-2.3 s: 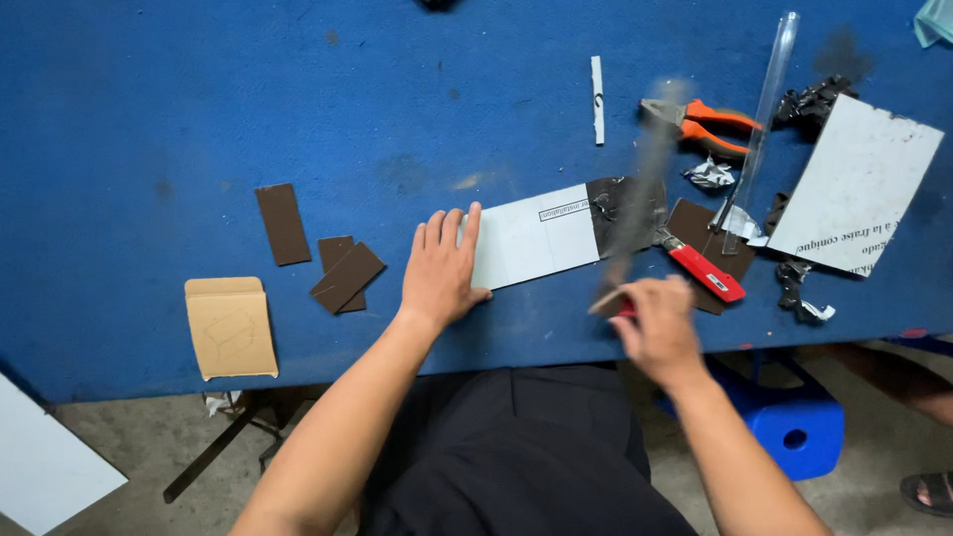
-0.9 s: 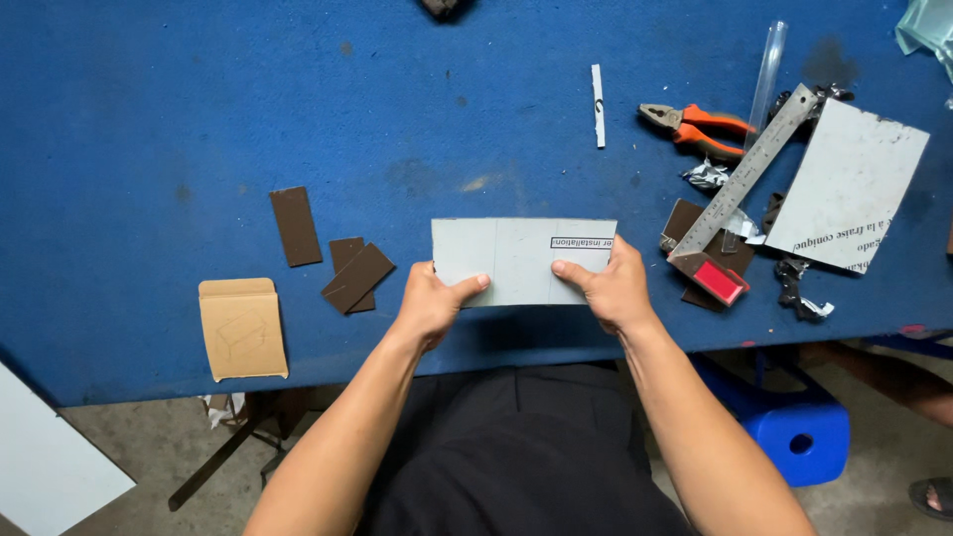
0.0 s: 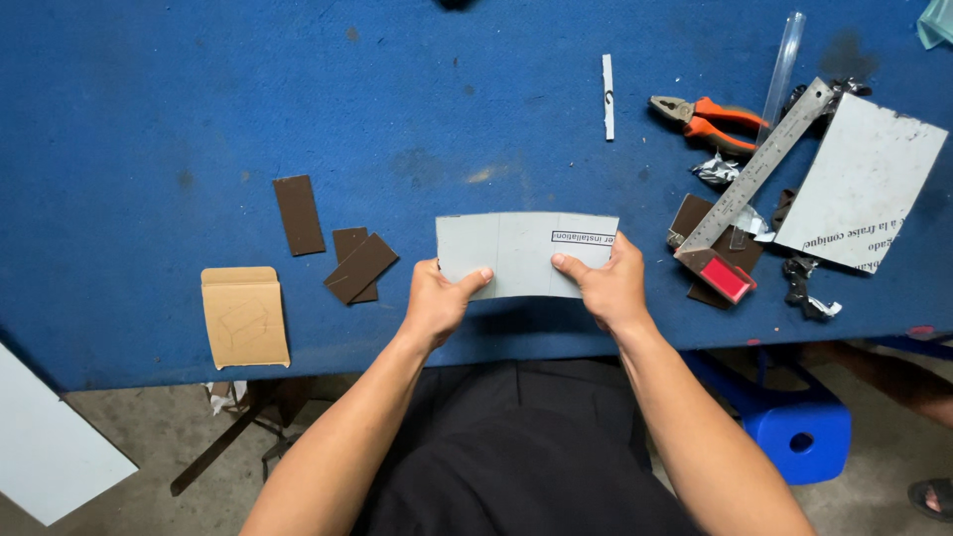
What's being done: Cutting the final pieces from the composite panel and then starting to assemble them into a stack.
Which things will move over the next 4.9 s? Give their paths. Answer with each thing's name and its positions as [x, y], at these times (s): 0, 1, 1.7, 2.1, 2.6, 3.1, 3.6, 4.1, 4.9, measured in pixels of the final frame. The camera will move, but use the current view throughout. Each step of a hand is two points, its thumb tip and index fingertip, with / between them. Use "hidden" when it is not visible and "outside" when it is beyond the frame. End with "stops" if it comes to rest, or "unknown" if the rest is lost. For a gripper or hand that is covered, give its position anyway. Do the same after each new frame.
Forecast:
plain white-filmed brown panel piece: [526, 255] [524, 248] [501, 241] [499, 244] [498, 266] [492, 259] [491, 258] [488, 260] [464, 263]
panel offcut with loose black film: hidden hidden [638, 210] [591, 213] stops
left hand: [501, 270]/[485, 274] [497, 267]/[486, 275] [500, 246]/[482, 252] [500, 248]/[483, 257] [517, 260]/[495, 258] [513, 252]/[497, 261] [509, 250]/[496, 261] [513, 253]/[499, 263] [482, 254]/[459, 236]
right hand: [545, 253]/[570, 242] [548, 246]/[573, 235] [609, 235]/[656, 199] [614, 211]/[626, 196] [514, 264]/[539, 251] [516, 256]/[544, 250] [517, 253]/[545, 248] [532, 252]/[566, 253] [547, 244]/[571, 220]

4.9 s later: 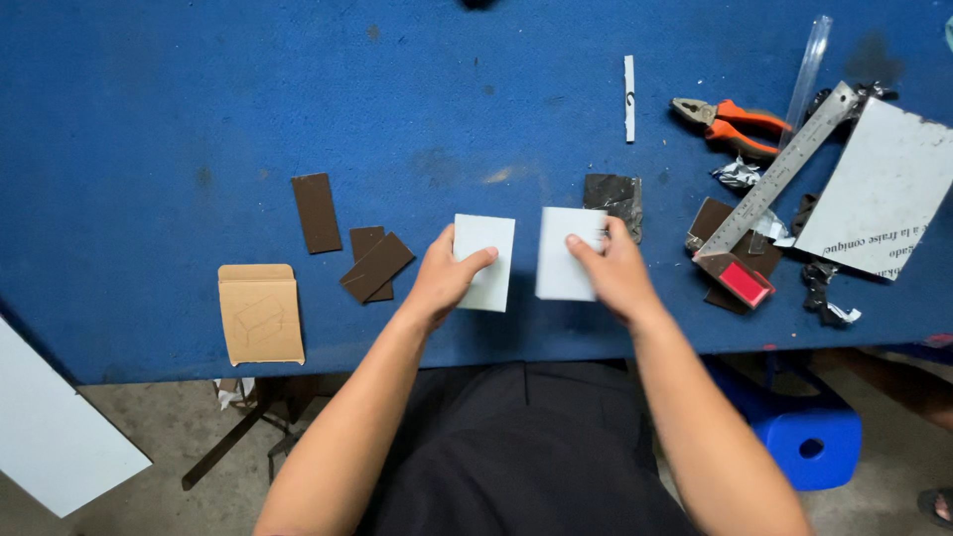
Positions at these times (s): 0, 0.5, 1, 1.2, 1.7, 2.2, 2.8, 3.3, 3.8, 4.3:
white panel piece with small printed mark: [570, 255] [555, 248] [553, 245] [553, 245] [553, 245] [553, 245] [554, 243] [539, 241] [531, 262] [522, 275]
left hand: [503, 254]/[478, 235] [512, 281]/[491, 234] [492, 264]/[439, 215] [481, 250]/[469, 239] [459, 205]/[482, 241] [448, 209]/[480, 246] [463, 218]/[455, 224] [499, 233]/[494, 227] [500, 207]/[510, 245] [491, 214]/[507, 254]
right hand: [568, 244]/[592, 220] [540, 262]/[548, 228] [512, 255]/[520, 236] [507, 236]/[516, 233] [532, 217]/[517, 250] [510, 224]/[506, 253] [539, 235]/[543, 236] [540, 243]/[547, 230] [560, 223]/[546, 263] [555, 223]/[546, 267]

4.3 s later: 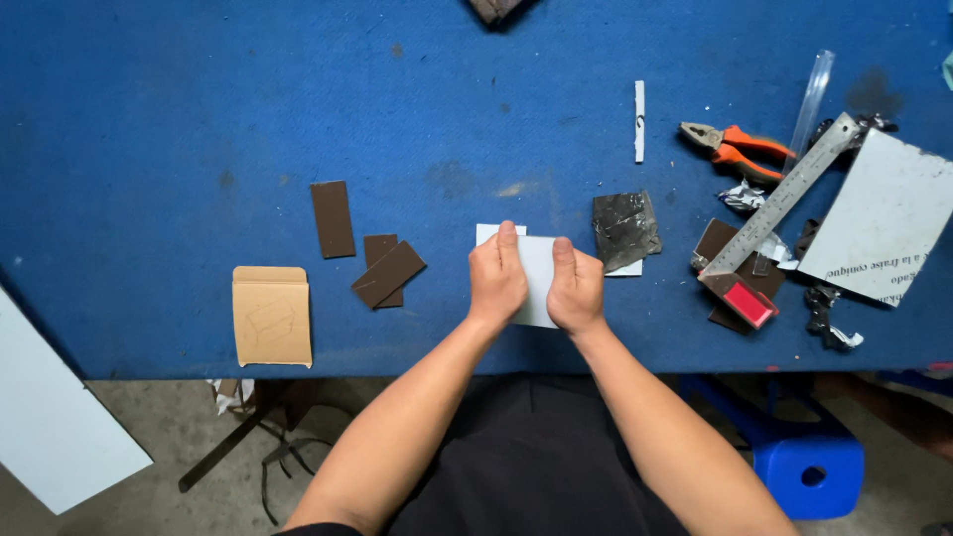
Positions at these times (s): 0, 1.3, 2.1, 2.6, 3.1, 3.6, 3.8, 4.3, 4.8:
plain white-filmed brown panel piece: [496, 255] [478, 272] [456, 258] [456, 258] [469, 255] [554, 311] [560, 315] [538, 335] [553, 373]
white panel piece with small printed mark: [536, 280] [444, 252] stops
left hand: [504, 222]/[518, 262] [489, 256]/[492, 225] [608, 326]/[594, 286] [522, 264]/[512, 261] [477, 282]/[462, 227] [574, 353]/[555, 270] [581, 366]/[558, 270] [580, 398]/[582, 286] [604, 448]/[620, 315]
right hand: [565, 234]/[554, 277] [623, 281]/[602, 271] [687, 285]/[640, 282] [605, 275]/[618, 258] [629, 265]/[625, 260] [705, 294]/[680, 312] [714, 305]/[688, 321] [710, 336]/[690, 359] [690, 461]/[712, 409]

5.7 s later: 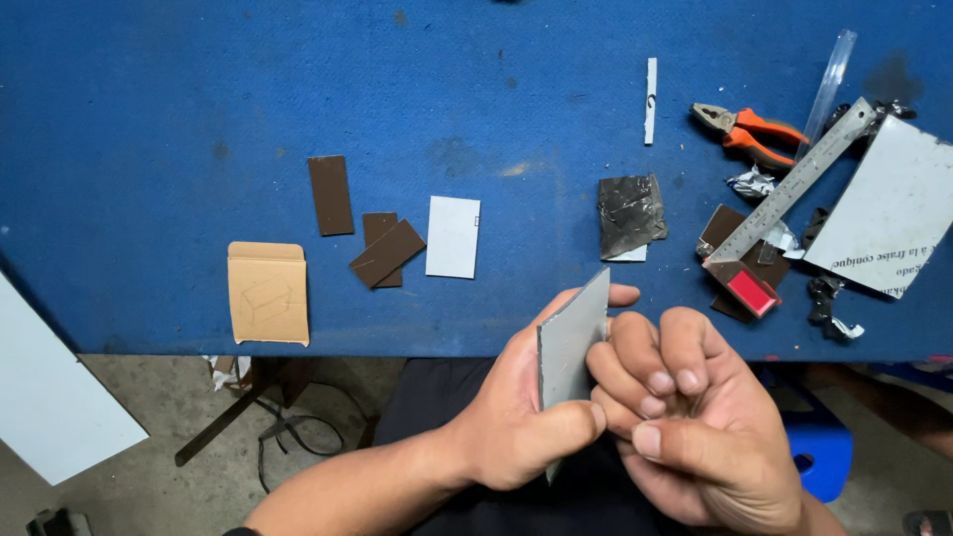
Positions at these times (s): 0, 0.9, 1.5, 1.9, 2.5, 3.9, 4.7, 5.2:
plain white-filmed brown panel piece: [573, 351] [587, 354] [544, 306] [553, 336] [552, 341] [587, 394] [526, 354] [542, 328]
left hand: [600, 409]/[633, 296] [608, 418]/[634, 296] [559, 343]/[530, 238] [524, 329]/[561, 258] [569, 386]/[577, 285] [569, 439]/[622, 324] [535, 392]/[533, 311] [540, 329]/[556, 301]
right hand: [633, 441]/[699, 391] [623, 429]/[689, 418] [577, 346]/[576, 336] [587, 366]/[591, 382] [596, 350]/[606, 361] [606, 443]/[621, 440] [558, 377]/[564, 373] [575, 319]/[580, 317]

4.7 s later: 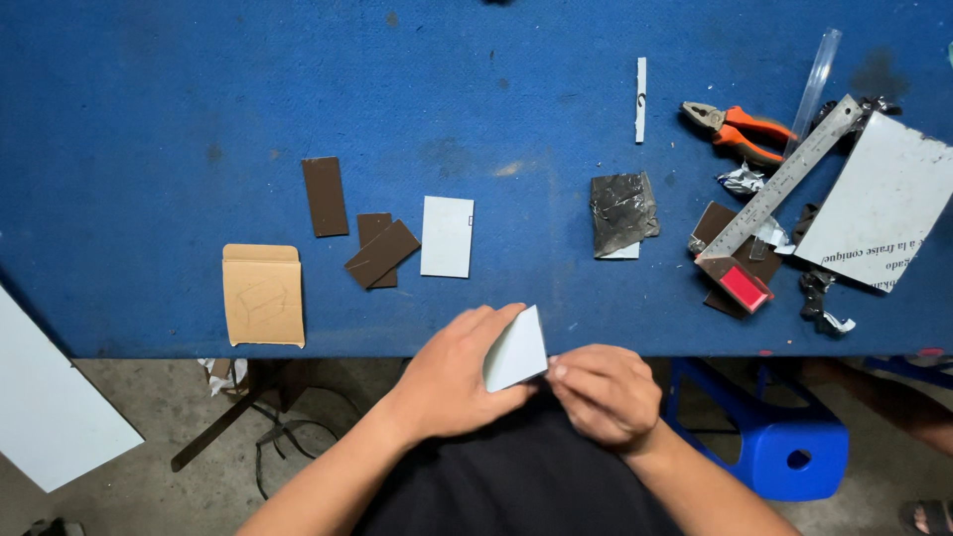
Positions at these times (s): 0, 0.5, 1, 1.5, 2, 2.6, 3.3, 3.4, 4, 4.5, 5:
plain white-filmed brown panel piece: [518, 351] [531, 326] [521, 319] [563, 339] [568, 332] [561, 323] [601, 321] [594, 312] [600, 301] [617, 303] [627, 308]
steel try square with red handle: [777, 183] [777, 183] [796, 182] [802, 190] [859, 194] [899, 159] stops
red utility knife: hidden hidden hidden hidden hidden [711, 290] [693, 284] [681, 291] [694, 316] stops
left hand: [529, 391]/[526, 310] [533, 327]/[549, 300] [520, 289]/[547, 259] [560, 316]/[579, 272] [570, 310]/[582, 268] [563, 297]/[570, 253] [586, 282]/[612, 244] [572, 272]/[616, 237] [566, 255]/[612, 238] [586, 257]/[623, 245] [668, 242]/[661, 274]
right hand: [551, 375]/[557, 370] [568, 318]/[573, 316] [736, 266]/[732, 252] [713, 276]/[715, 269] [678, 319]/[682, 267] [698, 294]/[727, 299] [723, 288]/[725, 275] [703, 290]/[709, 276] [660, 317]/[656, 303] [634, 356]/[627, 344] [650, 317]/[644, 326]

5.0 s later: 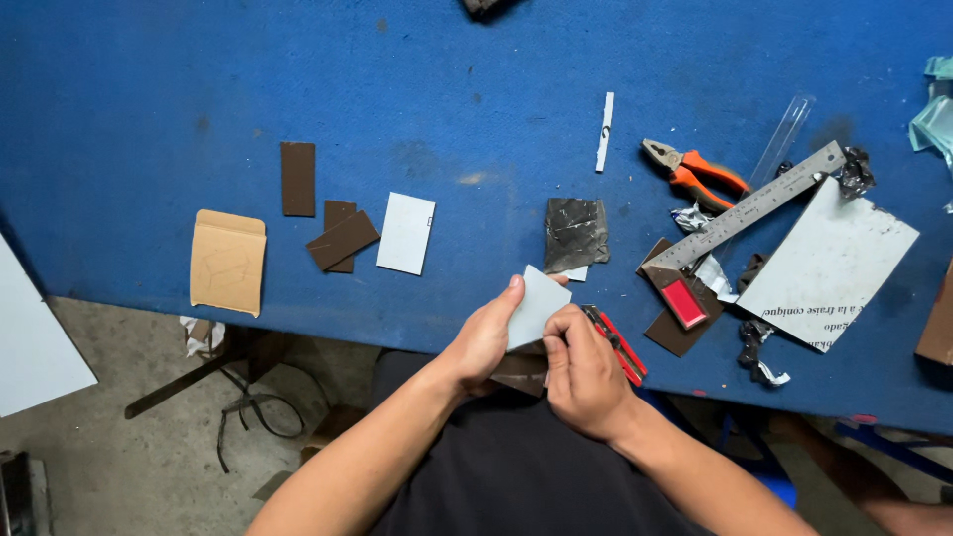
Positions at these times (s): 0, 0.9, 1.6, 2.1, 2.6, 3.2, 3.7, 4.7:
plain white-filmed brown panel piece: [532, 320] [527, 342] [504, 352] [464, 331] [484, 305] [492, 300] [494, 297] [493, 291]
red utility knife: [616, 345] [616, 345] [616, 345] [616, 345] [602, 344] [518, 374] [502, 370] [488, 367]
black and white protective film piece: hidden [581, 274] [684, 204] [652, 197] stops
left hand: [561, 262]/[572, 294] [526, 298]/[559, 331] [523, 338]/[550, 317] [473, 314]/[475, 293] [461, 268]/[515, 250] [463, 270]/[492, 222] [462, 265]/[493, 219] [460, 263]/[490, 220]
right hand: [554, 332]/[549, 341] [645, 241]/[634, 244] [731, 204]/[724, 207] [639, 261]/[646, 260] [595, 353]/[605, 338] [521, 386]/[505, 338] [517, 379]/[495, 348] [508, 372]/[484, 341]

